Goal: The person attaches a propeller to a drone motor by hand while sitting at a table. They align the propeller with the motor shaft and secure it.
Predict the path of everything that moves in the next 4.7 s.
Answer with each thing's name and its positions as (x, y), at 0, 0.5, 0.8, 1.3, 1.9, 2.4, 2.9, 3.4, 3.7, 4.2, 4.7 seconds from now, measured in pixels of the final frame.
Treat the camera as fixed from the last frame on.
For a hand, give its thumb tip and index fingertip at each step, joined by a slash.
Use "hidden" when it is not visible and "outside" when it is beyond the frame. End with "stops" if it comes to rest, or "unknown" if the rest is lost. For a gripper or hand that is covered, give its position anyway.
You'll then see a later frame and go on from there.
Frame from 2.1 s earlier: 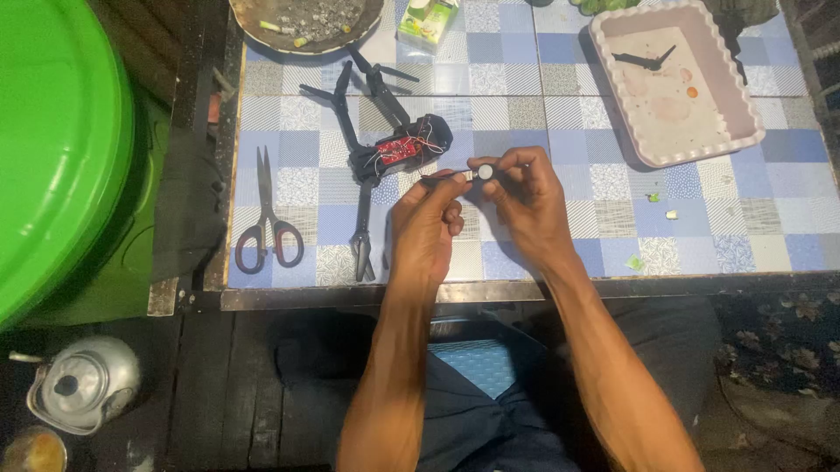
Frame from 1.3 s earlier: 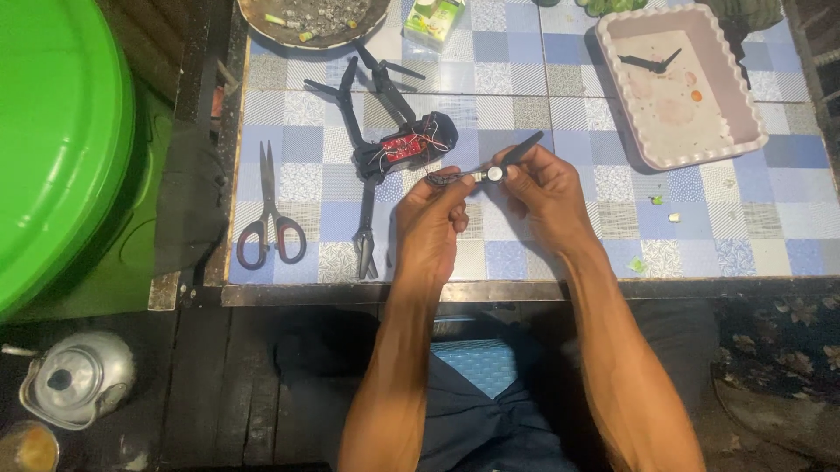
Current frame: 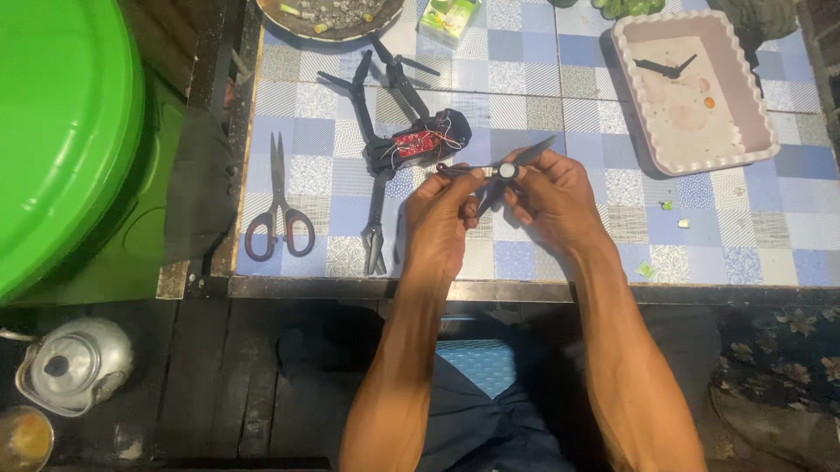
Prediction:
right hand: (512, 169)/(505, 165) (514, 167)/(505, 164) (511, 170)/(509, 164) (514, 178)/(508, 170) (512, 177)/(508, 173) (509, 187)/(518, 176) (514, 178)/(513, 172) (507, 182)/(523, 173) (512, 174)/(518, 171) (513, 179)/(517, 169) (519, 177)/(516, 167)

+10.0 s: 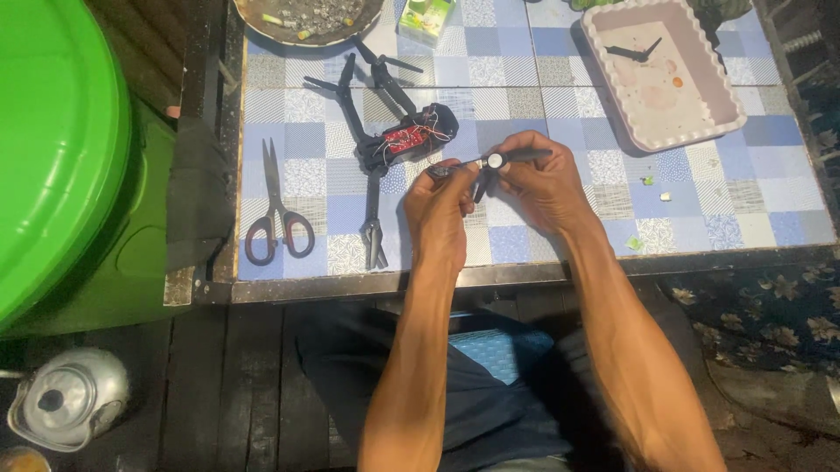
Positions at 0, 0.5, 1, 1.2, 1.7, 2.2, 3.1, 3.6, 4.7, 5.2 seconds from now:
right hand: (498, 167)/(501, 153) (510, 162)/(502, 146) (506, 155)/(507, 152) (503, 161)/(506, 154) (491, 170)/(486, 154) (502, 171)/(489, 161) (494, 170)/(493, 155) (517, 168)/(501, 167) (526, 156)/(507, 159) (523, 147)/(491, 154)

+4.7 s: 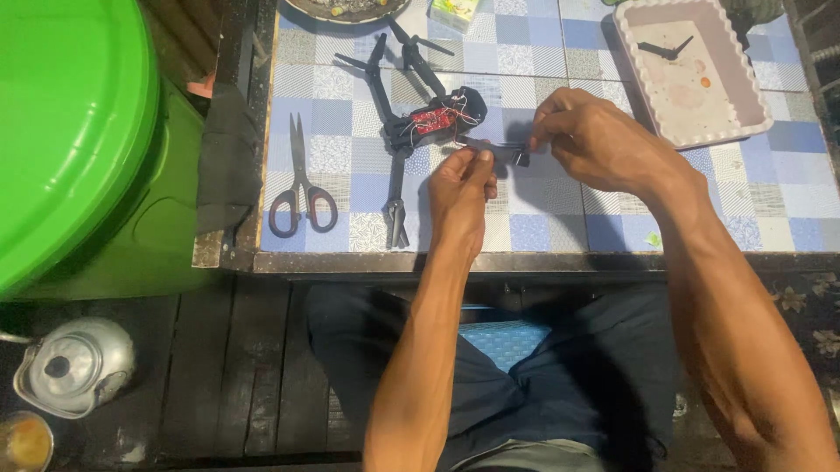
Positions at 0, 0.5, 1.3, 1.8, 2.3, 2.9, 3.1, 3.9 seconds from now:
right hand: (555, 145)/(535, 147) (553, 135)/(520, 140) (558, 139)/(532, 150) (524, 131)/(508, 138) (530, 114)/(505, 130) (561, 113)/(529, 126) (563, 119)/(537, 133) (533, 104)/(517, 120)

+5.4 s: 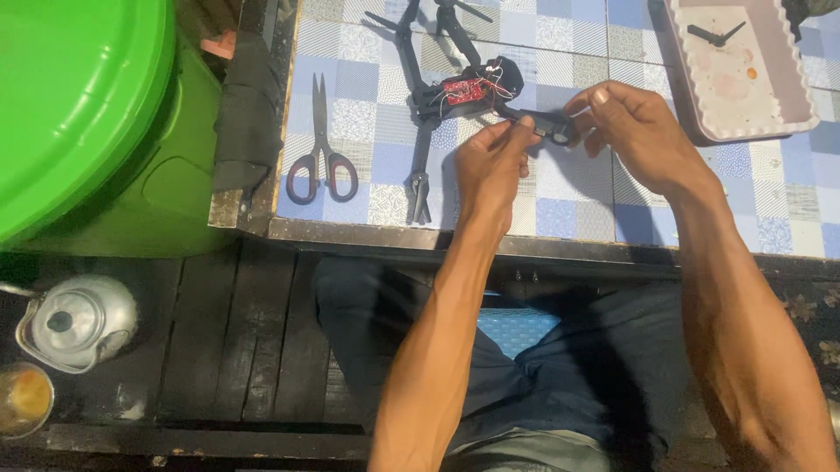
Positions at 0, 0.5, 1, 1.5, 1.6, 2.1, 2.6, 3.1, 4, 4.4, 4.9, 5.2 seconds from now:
right hand: (593, 96)/(566, 114) (610, 72)/(571, 95) (625, 87)/(586, 114) (567, 152)/(568, 121) (560, 155)/(564, 122) (556, 144)/(566, 114) (569, 139)/(570, 121) (565, 152)/(571, 121) (563, 150)/(568, 116) (564, 151)/(568, 120) (578, 136)/(567, 121) (575, 122)/(556, 118)

